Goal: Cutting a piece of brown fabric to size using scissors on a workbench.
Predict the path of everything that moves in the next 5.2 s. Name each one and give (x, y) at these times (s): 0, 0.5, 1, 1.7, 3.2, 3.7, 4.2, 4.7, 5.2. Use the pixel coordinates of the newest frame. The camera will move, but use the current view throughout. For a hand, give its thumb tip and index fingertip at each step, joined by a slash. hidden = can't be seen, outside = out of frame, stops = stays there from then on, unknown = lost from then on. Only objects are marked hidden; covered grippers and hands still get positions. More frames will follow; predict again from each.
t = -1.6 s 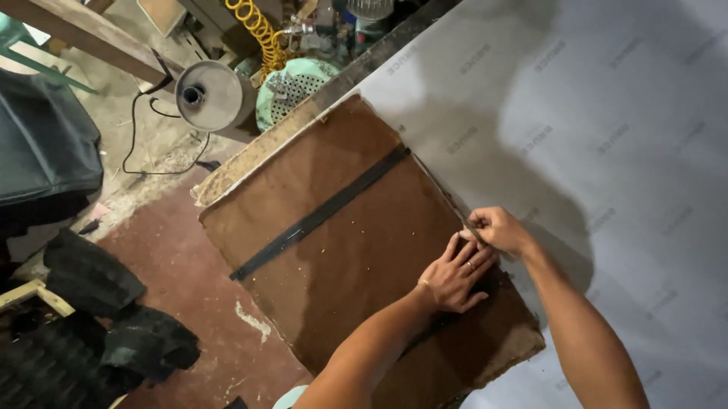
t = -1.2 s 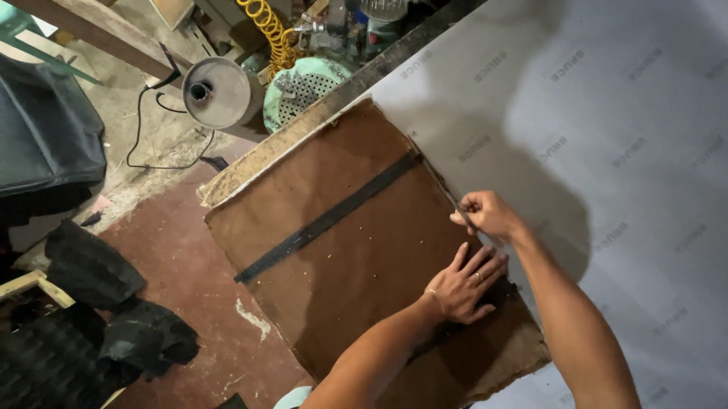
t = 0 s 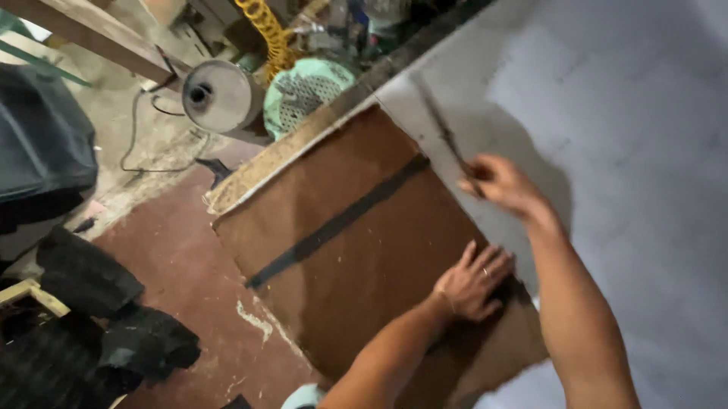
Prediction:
metal scissors: (448, 139) outside outside outside stops
brown fabric panel with black strips: (373, 261) (373, 261) (373, 261) (388, 269) (387, 262) (387, 268) (391, 275) (388, 272) (388, 267)
left hand: (498, 307)/(512, 266) (456, 309)/(470, 267) (316, 355)/(300, 338) (292, 317)/(288, 313) (227, 198)/(224, 189) (236, 208)/(231, 197) (264, 224)/(268, 215) (274, 249)/(268, 229) (279, 258)/(271, 243)
right hand: (462, 185)/(467, 180) outside outside outside outside outside outside (385, 404)/outside (364, 376)/(371, 389)

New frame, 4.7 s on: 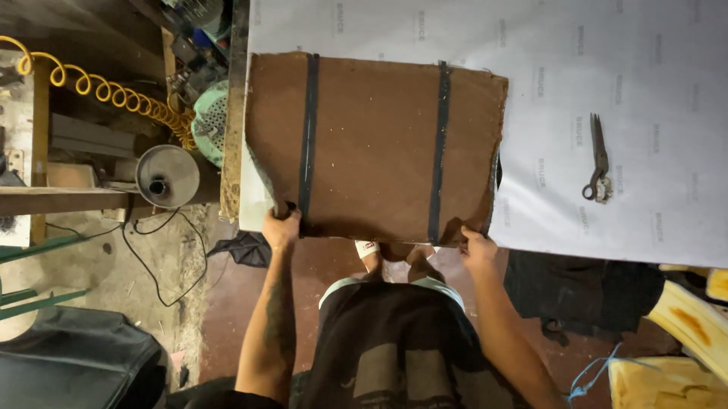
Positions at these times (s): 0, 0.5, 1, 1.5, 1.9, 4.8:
brown fabric panel with black strips: (374, 150) (373, 151) (373, 148) (415, 222) outside (437, 308)
dark brown fabric piece with white backing: hidden (257, 200) (257, 200) (257, 200) (257, 200) (374, 159)
left hand: (296, 210)/(281, 206) (306, 215)/(293, 214) (303, 208)/(296, 209) (357, 247)/(351, 238) outside/(476, 401) (276, 235)/(271, 242)
right hand: (458, 227)/(472, 237) (432, 229)/(447, 235) (425, 216)/(435, 221) (484, 263)/(486, 266) outside (473, 249)/(470, 260)

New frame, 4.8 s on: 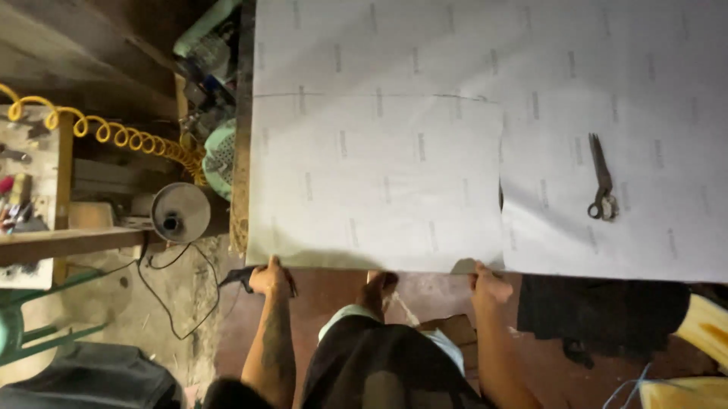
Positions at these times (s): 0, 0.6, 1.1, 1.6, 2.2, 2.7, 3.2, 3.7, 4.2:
dark brown fabric piece with white backing: (375, 182) (327, 196) outside (393, 18) outside (407, 33) (428, 49) outside (394, 59)
left hand: (281, 262)/(277, 270) (184, 168)/(186, 190) unknown
right hand: (482, 268)/(479, 279) (525, 170)/(547, 147) outside (536, 80)/(535, 82) (418, 68)/(420, 49) (489, 46)/(492, 54) (527, 77)/(538, 77) outside (505, 69)/(515, 74)

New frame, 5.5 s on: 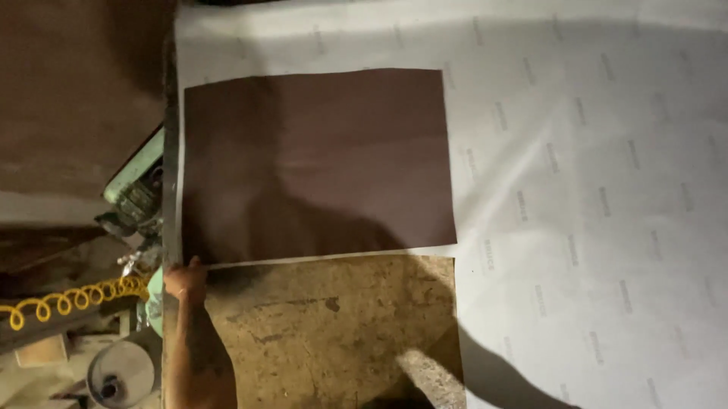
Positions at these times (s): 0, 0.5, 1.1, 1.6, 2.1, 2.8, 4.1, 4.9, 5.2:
metal scissors: hidden hidden hidden (589, 286) (624, 331) (563, 324) stops
dark brown fabric piece with white backing: (318, 167) (319, 182) (313, 247) (304, 257) (333, 281) (335, 273) stops
large white-backed fabric sheet: (546, 193) (541, 196) (549, 248) (546, 217) (510, 189) (489, 289) stops
left hand: (195, 257)/(183, 267) (201, 275)/(187, 282) (191, 364)/(184, 373) (203, 384)/(202, 393) (222, 388)/(224, 395) (229, 370)/(203, 381) (214, 363)/(208, 366) (214, 366)/(207, 369) (212, 369)/(204, 371)

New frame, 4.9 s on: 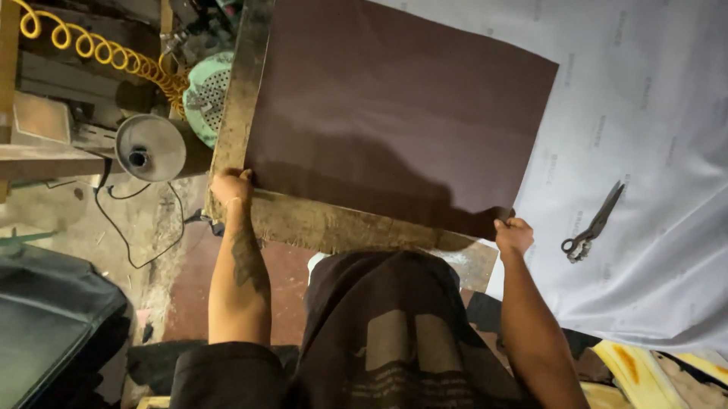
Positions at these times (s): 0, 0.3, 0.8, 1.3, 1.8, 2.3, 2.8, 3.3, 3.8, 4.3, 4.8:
metal scissors: (595, 226) (595, 226) (595, 226) (595, 228) (587, 230) (503, 296) (505, 271) (506, 274) (509, 259) (520, 238) (524, 222)
left hand: (250, 171)/(242, 171) (249, 172)/(240, 172) (244, 173)/(240, 171) (313, 171)/(298, 156) (479, 229)/(486, 195) (494, 232)/(491, 196) (488, 230)/(488, 198) (488, 230)/(488, 198) (490, 230)/(492, 199) (494, 230)/(493, 199) (488, 231)/(488, 199)
right hand: (495, 223)/(506, 222) (494, 223)/(505, 223) (491, 223)/(502, 223) (535, 235)/(540, 238) (560, 251)/(566, 251) (482, 342)/(480, 336) (477, 301)/(479, 299) (476, 296)/(481, 300) (479, 282)/(481, 288) (488, 262)/(490, 267) (492, 248)/(497, 252)

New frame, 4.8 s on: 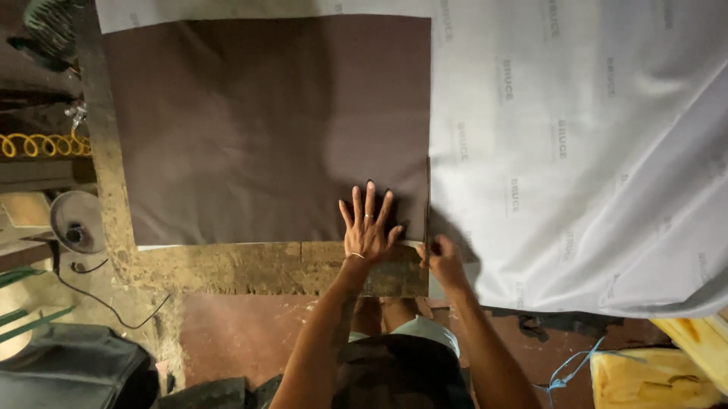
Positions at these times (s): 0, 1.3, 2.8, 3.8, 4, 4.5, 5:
metal scissors: (428, 212) (431, 141) (432, 28) (470, 15) (471, 11) (458, 1) (441, 0)
left hand: (401, 229)/(391, 193) (401, 226)/(391, 189) (400, 227)/(389, 190) (434, 64)/(429, 23) stops
right hand: (415, 245)/(423, 248) (418, 177)/(425, 179) (426, 88)/(436, 92) (506, 42)/(506, 36) (512, 35)/(512, 28) (499, 21)/(506, 15) (482, 20)/(489, 10)

